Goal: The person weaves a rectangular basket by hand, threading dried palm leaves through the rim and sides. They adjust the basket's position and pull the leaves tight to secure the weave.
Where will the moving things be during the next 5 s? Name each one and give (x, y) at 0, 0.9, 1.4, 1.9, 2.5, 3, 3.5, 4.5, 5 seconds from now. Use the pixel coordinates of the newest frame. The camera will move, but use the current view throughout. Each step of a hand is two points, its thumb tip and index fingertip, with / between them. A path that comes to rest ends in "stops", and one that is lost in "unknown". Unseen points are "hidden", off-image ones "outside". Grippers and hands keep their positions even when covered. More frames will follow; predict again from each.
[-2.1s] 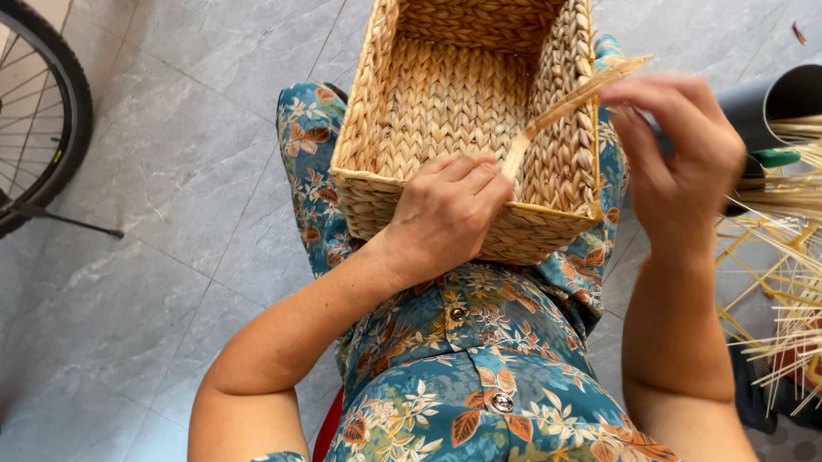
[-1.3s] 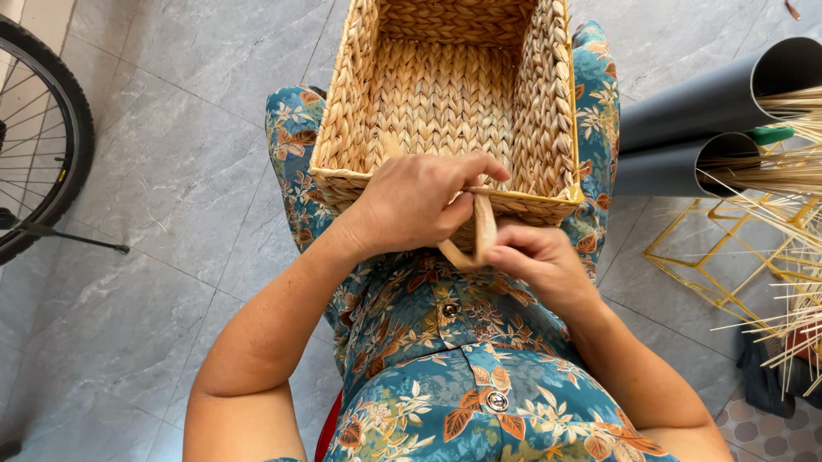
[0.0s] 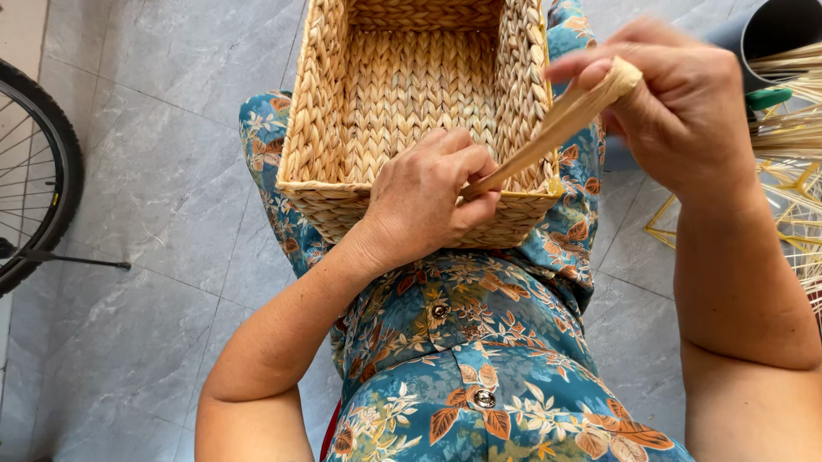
dried palm leaf strip: (565, 122) (526, 123) (510, 134) (510, 296) (645, 255) (525, 68) (573, 102) (515, 163) (510, 151)
left hand: (492, 194)/(478, 183) (470, 207)/(471, 178) (487, 184)/(473, 187) (495, 176)/(476, 169) (481, 225)/(499, 190) (515, 197)/(511, 185) (511, 191)/(516, 187) (486, 211)/(487, 192) (496, 181)/(488, 182)
right hand: (592, 72)/(573, 71) (508, 113)/(500, 115) (533, 181)/(532, 147) (551, 358)/(538, 349) (595, 250)/(579, 239) (511, 72)/(531, 51) (606, 52)/(585, 53) (523, 146)/(502, 126) (520, 211)/(520, 202)

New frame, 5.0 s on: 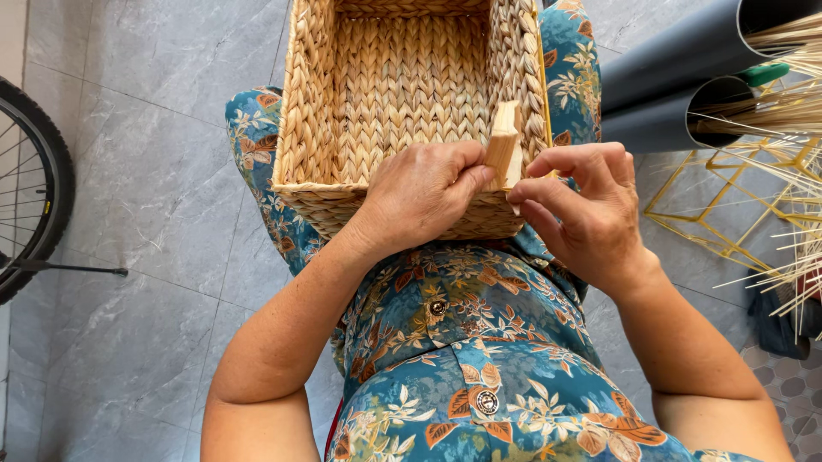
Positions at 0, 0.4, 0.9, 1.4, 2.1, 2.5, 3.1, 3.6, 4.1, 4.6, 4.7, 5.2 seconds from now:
dried palm leaf strip: (505, 139) (554, 265) (645, 243) (622, 238) (556, 105) (525, 128) (518, 151) (546, 265) (599, 274) (596, 321) (623, 276) (540, 84)
left hand: (491, 170)/(484, 171) (502, 163)/(477, 175) (501, 177)/(490, 169) (493, 191)/(508, 186) (507, 201)/(499, 186) (495, 205)/(490, 177) (509, 188)/(488, 183) (509, 184)/(478, 186) (517, 197)/(514, 181) (512, 228)/(528, 187) (512, 210)/(524, 188) (520, 182)/(501, 187)
right hand: (517, 199)/(517, 189) (599, 338)/(609, 314) (583, 228)/(574, 218) (538, 196)/(536, 188) (563, 70)/(549, 64) (530, 100)/(513, 97) (539, 172)/(549, 120) (566, 312)/(574, 310) (571, 278)/(557, 257) (563, 314)/(556, 286) (574, 247)/(559, 232) (555, 72)/(549, 48)

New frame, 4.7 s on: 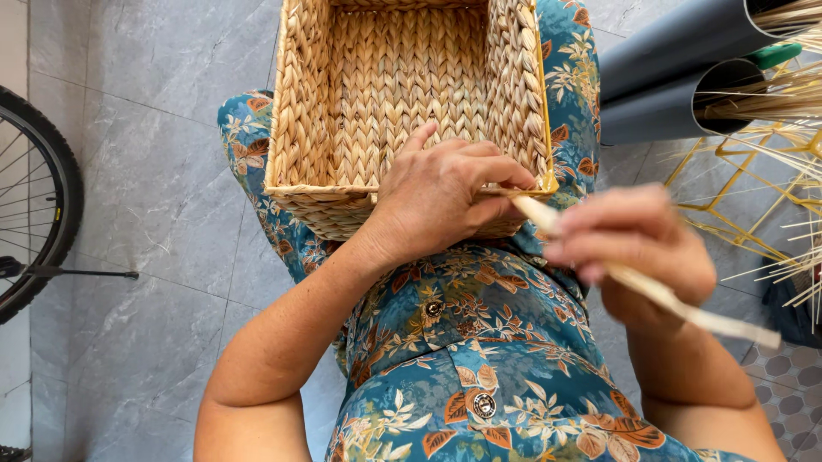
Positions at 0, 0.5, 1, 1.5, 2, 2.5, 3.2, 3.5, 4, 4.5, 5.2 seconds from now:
dried palm leaf strip: (623, 275) (536, 77) (543, 114) (524, 146) (521, 150) (520, 184) (535, 229) (558, 263) (599, 263) (545, 95) (554, 113)
left hand: (511, 206)/(524, 184) (518, 179)/(499, 183) (502, 173)/(505, 174) (517, 195)/(500, 186) (508, 196)/(496, 187) (506, 209)/(498, 187) (502, 173)/(478, 186) (518, 170)/(485, 183) (508, 203)/(513, 186) (527, 204)/(504, 189) (525, 174)/(515, 171)
right hand: (572, 246)/(557, 230) (552, 64)/(544, 39) (570, 107)/(559, 98) (538, 132)/(533, 117) (532, 137)/(525, 125) (530, 176)/(516, 159) (561, 257)/(573, 252) (545, 252)/(544, 223) (587, 259)/(582, 247) (549, 77)/(549, 52) (564, 112)/(553, 92)

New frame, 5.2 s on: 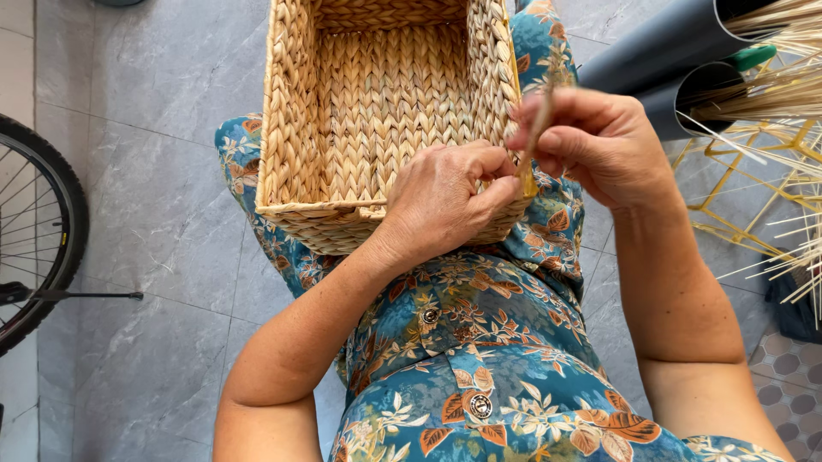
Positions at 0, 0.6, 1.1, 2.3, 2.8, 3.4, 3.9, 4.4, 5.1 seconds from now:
rectangular woven basket: (392, 115) (401, 113) (389, 122) (389, 120) (390, 120) (392, 99) (380, 75) (381, 108) (504, 72)
dried palm leaf strip: (539, 122) (548, 101) (528, 163) (513, 177) (593, 234) (589, 172) (575, 164) (513, 59) (319, 74)
left hand: (514, 182)/(505, 180) (519, 200)/(509, 191) (498, 216)/(495, 198) (512, 189)/(491, 192) (515, 202)/(506, 192) (502, 220)/(496, 214) (466, 162)/(462, 147) (466, 132)/(425, 136) (298, 42)/(319, 67)
right hand: (549, 121)/(538, 102) (549, 87)/(542, 65) (528, 144)/(512, 135) (537, 214)/(532, 185) (666, 249)/(673, 242) (532, 75)/(536, 70) (494, 98)/(481, 86) (520, 76)/(516, 51) (711, 91)/(690, 77)

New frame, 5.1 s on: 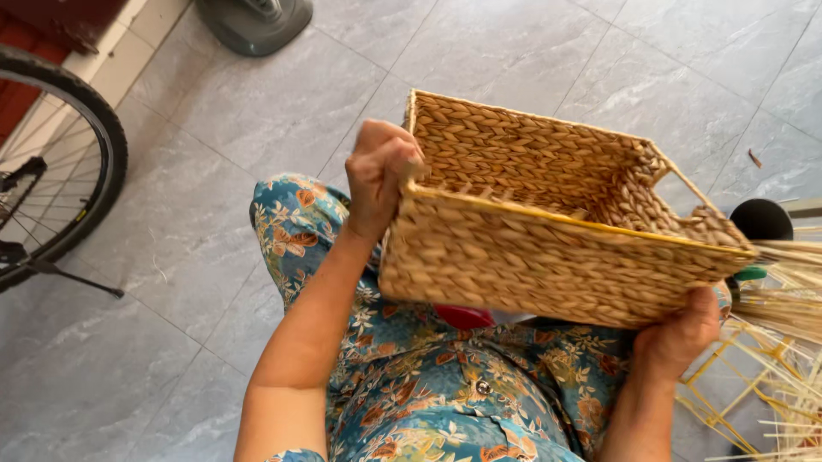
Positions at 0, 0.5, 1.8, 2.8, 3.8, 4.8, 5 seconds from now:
rectangular woven basket: (552, 218) (546, 214) (548, 208) (535, 198) (542, 200) stops
dried palm leaf strip: (414, 173) (406, 210) (418, 192) (408, 205) (419, 187) (409, 191) (410, 191)
left hand: (412, 148)/(412, 166) (386, 203)/(395, 186) (414, 219)/(408, 205) (405, 228)/(398, 221) (415, 214)/(411, 195) (414, 212)/(402, 192) (414, 213)/(396, 190)
right hand: (710, 287)/(692, 269) (698, 293)/(704, 280) (422, 178)/(416, 176) (437, 186)/(426, 174) (430, 170)/(435, 168) (419, 175)/(409, 173) (417, 177)/(411, 175)

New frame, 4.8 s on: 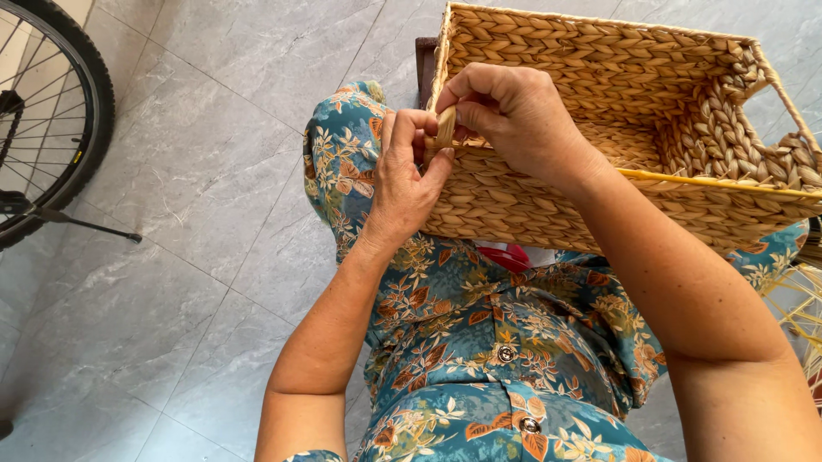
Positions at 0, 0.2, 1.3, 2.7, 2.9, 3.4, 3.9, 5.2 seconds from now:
dried palm leaf strip: (446, 126) (445, 126) (442, 129) (452, 175) (449, 170) (450, 155) (452, 117) (453, 141)
left hand: (449, 150)/(436, 127) (449, 152)/(429, 124) (449, 153)/(428, 121) (434, 140)/(443, 130) (437, 140)/(445, 131) (440, 162)/(455, 147) (454, 126)/(456, 129) (456, 161)/(447, 142)
right hand: (458, 106)/(446, 103) (454, 108)/(447, 105) (452, 130)/(457, 128) (466, 211)/(473, 200) (468, 190)/(447, 174) (463, 162)/(458, 157) (479, 119)/(460, 102) (466, 142)/(477, 130)

